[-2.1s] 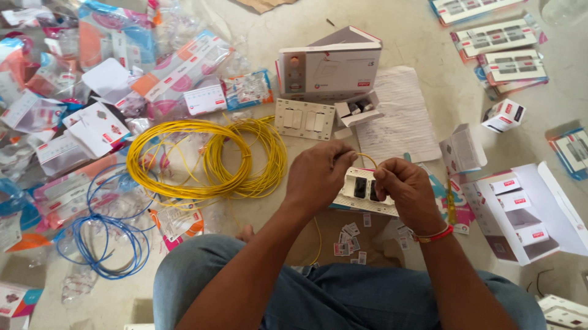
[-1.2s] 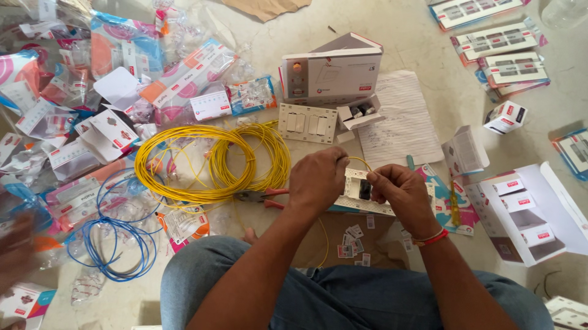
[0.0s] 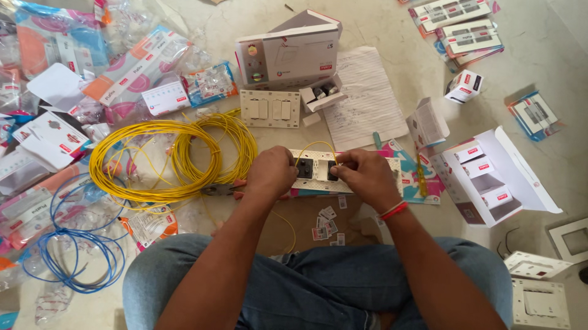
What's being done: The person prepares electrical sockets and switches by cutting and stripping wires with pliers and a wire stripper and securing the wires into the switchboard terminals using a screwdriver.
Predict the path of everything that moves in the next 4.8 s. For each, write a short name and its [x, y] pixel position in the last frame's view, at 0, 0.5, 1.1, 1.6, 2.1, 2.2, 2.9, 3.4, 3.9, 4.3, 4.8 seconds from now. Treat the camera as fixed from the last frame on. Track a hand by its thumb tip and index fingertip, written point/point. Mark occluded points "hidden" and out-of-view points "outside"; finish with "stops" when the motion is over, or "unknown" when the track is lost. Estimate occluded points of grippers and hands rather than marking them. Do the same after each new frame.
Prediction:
short yellow wire piece: [319, 142] [317, 143] [317, 141] [317, 140] [315, 138] [315, 138] [317, 135] [319, 134] [317, 133] [317, 134] [316, 116]
left hand: [294, 170]/[291, 166] [295, 171]/[294, 166] [298, 170]/[294, 167] [295, 169]/[295, 167] [294, 163]/[291, 160] [294, 162]/[292, 159] [295, 167]/[295, 160] [293, 165]/[292, 159] [293, 166]/[295, 162] [293, 163]/[300, 160] [292, 176]/[307, 153]
right hand: [334, 170]/[338, 160] [336, 169]/[335, 164] [334, 170]/[335, 167] [336, 169]/[335, 159] [338, 170]/[337, 159] [337, 171]/[337, 160] [337, 167]/[337, 159] [339, 166]/[338, 162] [340, 167]/[340, 163] [338, 167]/[339, 162] [339, 144]/[332, 145]

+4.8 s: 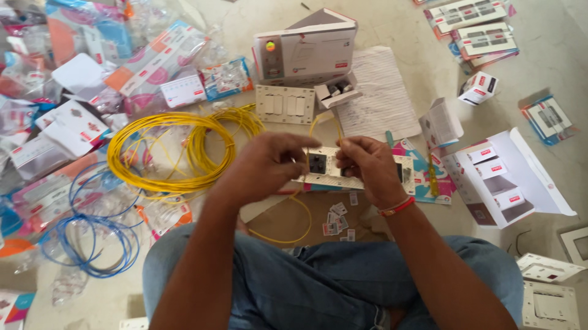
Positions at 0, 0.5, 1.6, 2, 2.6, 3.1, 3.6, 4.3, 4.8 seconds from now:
short yellow wire piece: [324, 114] [191, 94] [257, 64] [258, 71] [264, 75] [311, 139] [314, 142] [315, 159] [324, 149]
red-handled pliers: [236, 184] [237, 184] [326, 173] [318, 156] [325, 156] [336, 160] [335, 170] [343, 169] [337, 172]
left hand: [300, 172]/[315, 149] [190, 102]/[173, 88] [301, 123]/[294, 123] [306, 127]/[302, 125] [311, 130]/[299, 119] [314, 142]/[315, 139] [318, 145]/[316, 144] [331, 164]/[297, 163] [320, 153]/[319, 150]
right hand: [346, 143]/[338, 144] [250, 185]/[252, 180] [326, 214]/[308, 185] [310, 189]/[304, 168] [313, 179]/[314, 176] [325, 181]/[328, 191] [329, 189]/[313, 176] [335, 186]/[327, 191] [330, 192]/[320, 178]

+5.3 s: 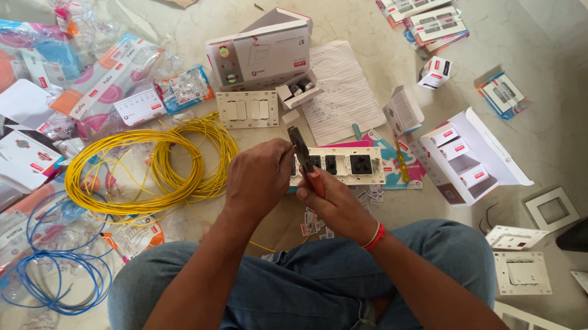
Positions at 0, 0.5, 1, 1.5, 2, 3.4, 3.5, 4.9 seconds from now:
short yellow wire piece: [291, 149] [290, 154] [289, 158] [288, 162] [298, 155] [293, 136] [295, 139] [298, 161]
red-handled pliers: [308, 168] [306, 167] [310, 169] [314, 171] [323, 159] [312, 167] [310, 163] [322, 161]
left hand: [292, 152]/[288, 151] [291, 153]/[288, 152] [293, 152]/[294, 150] [296, 165]/[295, 160] [309, 152]/[281, 167] [288, 140]/[283, 140] [290, 145]/[286, 144] [314, 157]/[284, 171]
right hand: [300, 191]/[300, 186] [299, 195]/[303, 180] [301, 190]/[308, 168] [313, 194]/[312, 178] [315, 173]/[303, 174] [305, 192]/[296, 172] [304, 191]/[295, 171] [315, 182]/[310, 187]

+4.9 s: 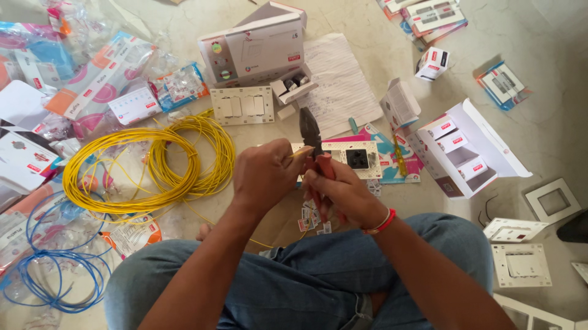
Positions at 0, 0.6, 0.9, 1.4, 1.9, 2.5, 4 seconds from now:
short yellow wire piece: [294, 156] [298, 137] [297, 141] [296, 148] [302, 138] [300, 148] [284, 144]
red-handled pliers: [318, 156] [398, 164] [399, 181] stops
left hand: [310, 152]/[281, 167] [292, 146]/[293, 143] [281, 154]/[285, 153] [284, 153]/[288, 153] [295, 150]/[296, 140] [293, 151]/[290, 148] [263, 125]/[217, 108]
right hand: [312, 178]/[308, 183] [396, 169]/[401, 171] [378, 152]/[389, 145] [302, 149]/[306, 146] [305, 146]/[309, 144] [307, 148]/[305, 143] [300, 154]/[299, 148]

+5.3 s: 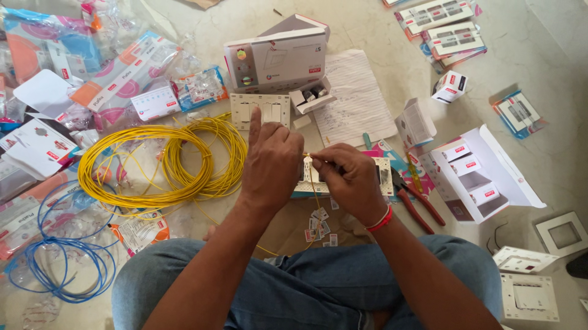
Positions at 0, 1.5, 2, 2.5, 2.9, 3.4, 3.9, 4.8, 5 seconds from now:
short yellow wire piece: [307, 154] [297, 148] [139, 102] [154, 103] [195, 121] [290, 152] [290, 145] [317, 159] [317, 172]
yellow-handled screwdriver: hidden hidden hidden hidden [230, 63] [344, 138] [338, 145] [333, 154] [332, 156]
white plate with rocker switches: [260, 111] [260, 111] [260, 111] [258, 119] [257, 126] stops
left hand: [297, 146]/[295, 148] [277, 138]/[286, 135] [104, 107]/[125, 102] [128, 107]/[146, 102] [168, 116]/[185, 114] [282, 140]/[287, 138] [301, 158]/[304, 158] [311, 162]/[313, 159] [305, 168]/[310, 169]
right hand: [315, 162]/[314, 158] [318, 133]/[310, 145] [212, 118]/[214, 115] [207, 115]/[209, 112] [229, 56]/[234, 48] [339, 137]/[356, 101] [337, 147]/[346, 111] [332, 153]/[335, 130] [332, 157]/[332, 137]

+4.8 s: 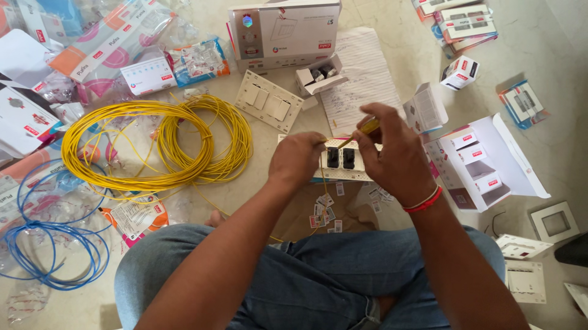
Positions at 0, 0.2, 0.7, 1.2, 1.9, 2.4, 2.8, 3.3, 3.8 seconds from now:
short yellow wire piece: [329, 139] [328, 152] [319, 135] [323, 147] [319, 143] [324, 151] [324, 150] [324, 150] [332, 140]
yellow-handled screwdriver: [358, 133] [356, 135] [354, 139] [357, 137] [358, 141] [352, 141] [353, 142] [356, 144] [357, 146]
left hand: [323, 142]/[325, 139] [316, 148]/[321, 149] [320, 143]/[321, 138] [317, 147]/[324, 142] [317, 149]/[323, 143] [318, 154]/[323, 153] [321, 152]/[321, 150] [322, 151]/[321, 149] [323, 139]/[327, 139]
right hand: [356, 132]/[364, 107] [355, 136]/[359, 115] [353, 139]/[356, 125] [358, 131]/[376, 125] [360, 140]/[380, 134] [360, 134]/[364, 132] [358, 132]/[369, 128] [360, 137]/[379, 140] [375, 136]/[384, 137]

